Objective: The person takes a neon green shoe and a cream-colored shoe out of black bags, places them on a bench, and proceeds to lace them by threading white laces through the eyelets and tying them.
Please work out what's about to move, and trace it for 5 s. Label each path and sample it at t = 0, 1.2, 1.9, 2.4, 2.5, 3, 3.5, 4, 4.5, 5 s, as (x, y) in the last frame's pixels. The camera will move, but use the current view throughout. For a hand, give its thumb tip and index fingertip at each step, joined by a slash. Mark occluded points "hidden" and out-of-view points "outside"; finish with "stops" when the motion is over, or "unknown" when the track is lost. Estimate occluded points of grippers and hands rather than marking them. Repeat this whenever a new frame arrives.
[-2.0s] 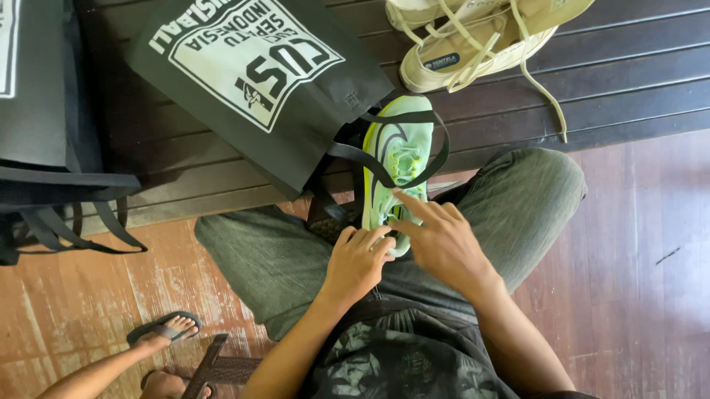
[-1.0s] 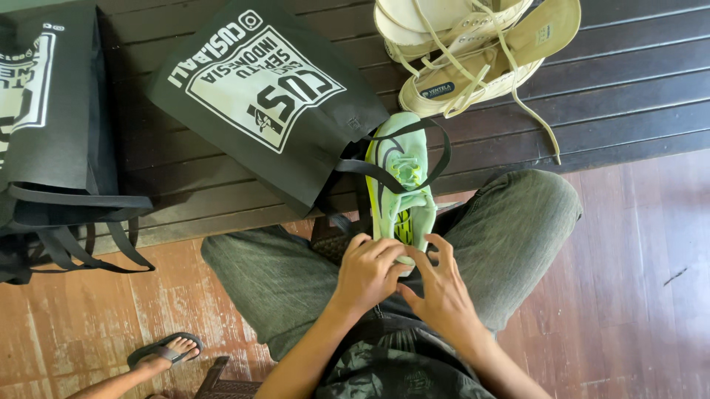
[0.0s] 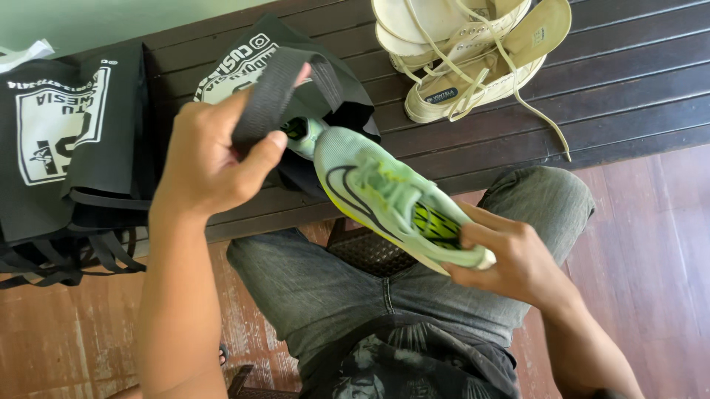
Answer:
black printed tote bag: (277, 100) (276, 107) (192, 107) (133, 151) (134, 147) (145, 149) stops
cream canvas sneaker: (479, 84) (479, 84) (479, 84) (479, 84) (479, 84) (443, 172) (437, 183) stops
white shoelace: (527, 105) (527, 105) (527, 105) (527, 105) (527, 105) (527, 105) (527, 105) (527, 105) (402, 162) (319, 124)
white shoelace: hidden hidden hidden hidden hidden (398, 106) (399, 122) (302, 79) (299, 100) (299, 100)
left hand: (280, 133)/(301, 84) (402, 271)/(384, 262) (264, 155)/(193, 148) (208, 181)/(172, 160) (208, 177)/(171, 158) (337, 181)/(288, 151) (409, 181)/(411, 162) (260, 139)/(239, 125) (376, 172)/(411, 171) (287, 177)/(282, 174)
right hand: (448, 264)/(476, 254) (378, 153)/(367, 142) (251, 139)/(267, 96) (324, 126)/(332, 86) (391, 124)/(415, 89) (424, 242)/(427, 238) (455, 143)/(477, 124) (437, 177)/(471, 154) (396, 224)/(385, 213) (411, 100)/(408, 89)

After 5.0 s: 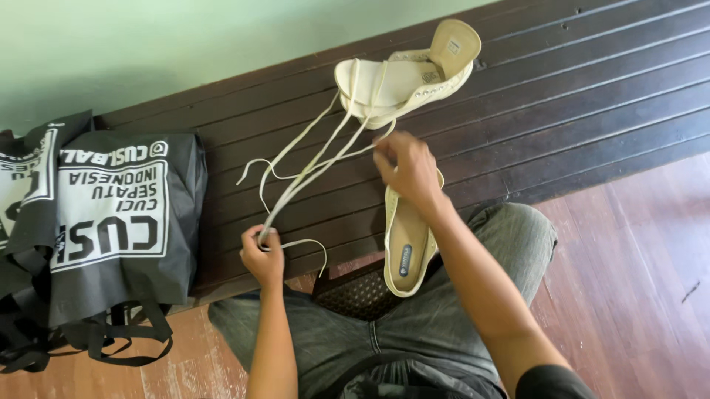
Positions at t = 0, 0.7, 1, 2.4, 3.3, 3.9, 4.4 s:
cream canvas sneaker: (410, 238) (410, 238) (410, 238) (412, 227) (371, 241) (377, 242) (373, 254)
white shoelace: (294, 188) (316, 184) (316, 184) (316, 184) (316, 184) (316, 184) (316, 212)
cream insoles: (375, 83) (380, 40) (321, 117) (10, 283) stops
left hand: (267, 231)/(262, 228) (279, 225)/(276, 236) (313, 228)/(244, 207) (383, 241)/(355, 202) (358, 285)/(354, 231) (370, 289)/(369, 244) (369, 282)/(337, 245)
right hand: (377, 156)/(374, 146) (396, 18)/(410, 6) (356, 57)/(363, 70) (426, 237)/(441, 197) (386, 265)/(367, 246) (380, 273)/(387, 275) (386, 196)/(388, 196)

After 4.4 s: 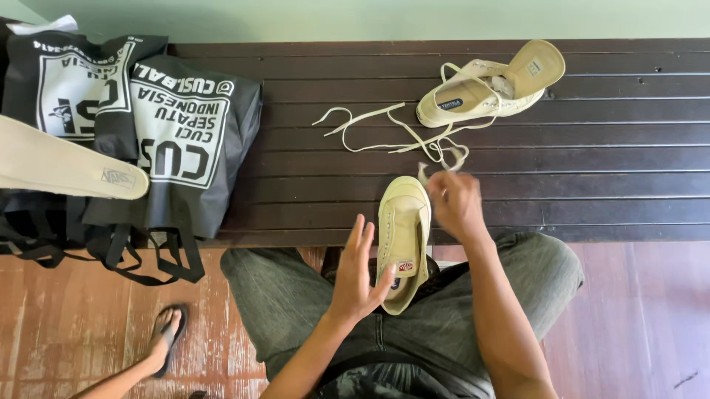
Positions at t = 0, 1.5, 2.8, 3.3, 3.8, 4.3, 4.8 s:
white shoelace: (435, 153) (313, 161) (388, 108) (386, 111) (366, 111) (359, 111) (368, 121)
left hand: (394, 265)/(375, 221) (282, 183)/(280, 199) (420, 223)/(416, 219) (422, 222)/(420, 218) (419, 225)/(415, 224) (412, 230)/(410, 227) (371, 250)/(370, 251)
right hand: (427, 190)/(429, 191) (472, 253)/(465, 250) (429, 210)/(431, 204) (431, 217)/(434, 212) (421, 222)/(424, 222) (417, 228)/(418, 218) (419, 225)/(397, 212)

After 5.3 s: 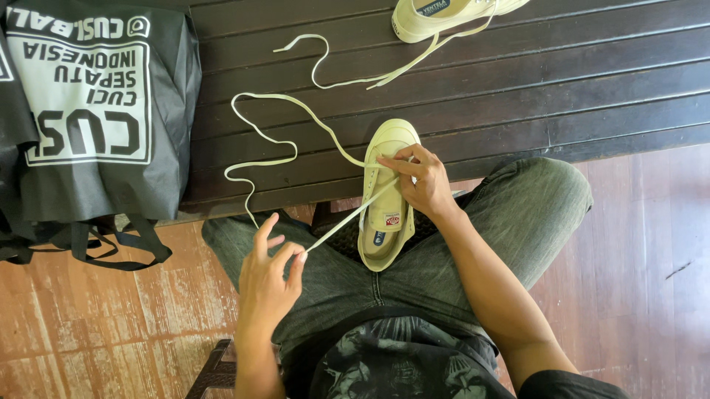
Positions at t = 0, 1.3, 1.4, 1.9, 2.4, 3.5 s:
white shoelace: (311, 116) (314, 135) (310, 133) (361, 237) (327, 189) (334, 160)
left hand: (305, 256)/(304, 260) (384, 174)/(388, 157) (380, 171)/(385, 156) (391, 170)/(380, 146) (264, 209)/(257, 213) (217, 259)/(219, 253)
right hand: (412, 168)/(380, 159) (344, 320)/(364, 320) (338, 336)/(360, 334) (325, 343)/(336, 335) (371, 292)/(361, 265) (465, 55)/(455, 80)

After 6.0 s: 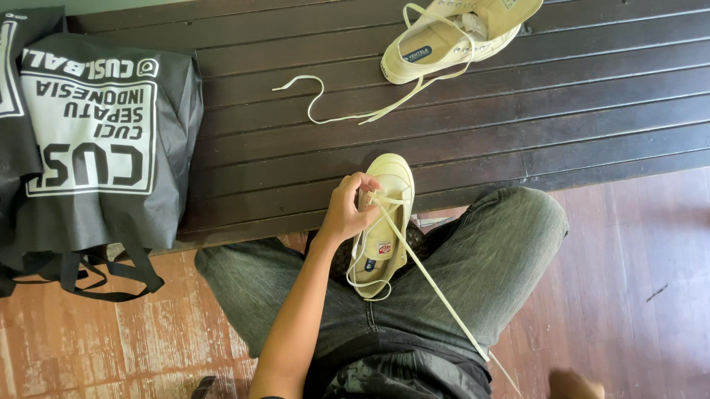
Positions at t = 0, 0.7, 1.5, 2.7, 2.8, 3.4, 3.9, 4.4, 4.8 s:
cream canvas sneaker: (383, 225) (385, 223) (386, 221) (389, 241) (389, 241) (388, 234) stops
white shoelace: (416, 260) (384, 228) (388, 229) (428, 308) (417, 301) (392, 245) (395, 243) (393, 241) (398, 244)
left hand: (372, 209)/(378, 190) (376, 210)/(380, 190) (382, 238)/(373, 241) (381, 323)/(385, 337) (377, 196)/(383, 196) (380, 197)/(375, 201) (391, 204)/(385, 203) (385, 203)/(382, 200) (419, 211)/(410, 210)
right hand: (541, 388)/(549, 375) (390, 252)/(401, 260) (399, 257)/(405, 270) unknown

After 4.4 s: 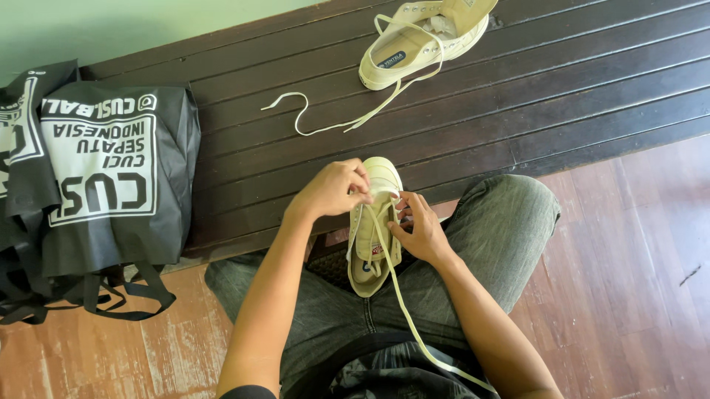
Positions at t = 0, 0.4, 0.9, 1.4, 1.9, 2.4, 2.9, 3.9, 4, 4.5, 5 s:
cream canvas sneaker: (374, 227) (373, 229) (373, 226) (370, 226) (370, 224) (371, 220) (371, 224) (372, 226) (370, 225) (359, 213) (306, 129)
white shoelace: (383, 238) (387, 240) (383, 236) (378, 222) (380, 223) (383, 227) (379, 229) (377, 230) (372, 227) (369, 210) (302, 108)
left hand: (369, 201)/(367, 199) (399, 204)/(391, 204) (360, 207)/(361, 191) (369, 196)/(365, 201) (378, 193)/(372, 190) (370, 202)/(375, 176) (373, 207)/(385, 189) (362, 216)/(378, 193) (359, 225)/(372, 192) (348, 230)/(334, 198) (316, 169)/(287, 163)
right hand: (393, 224)/(398, 197) (393, 225)/(399, 197) (391, 226)/(411, 202) (380, 244)/(383, 243) (374, 254)/(378, 256) (355, 288)/(359, 286) (323, 346)/(332, 345) (310, 376)/(315, 371) (324, 353)/(315, 333) (374, 233)/(381, 211) (341, 149)/(337, 130)

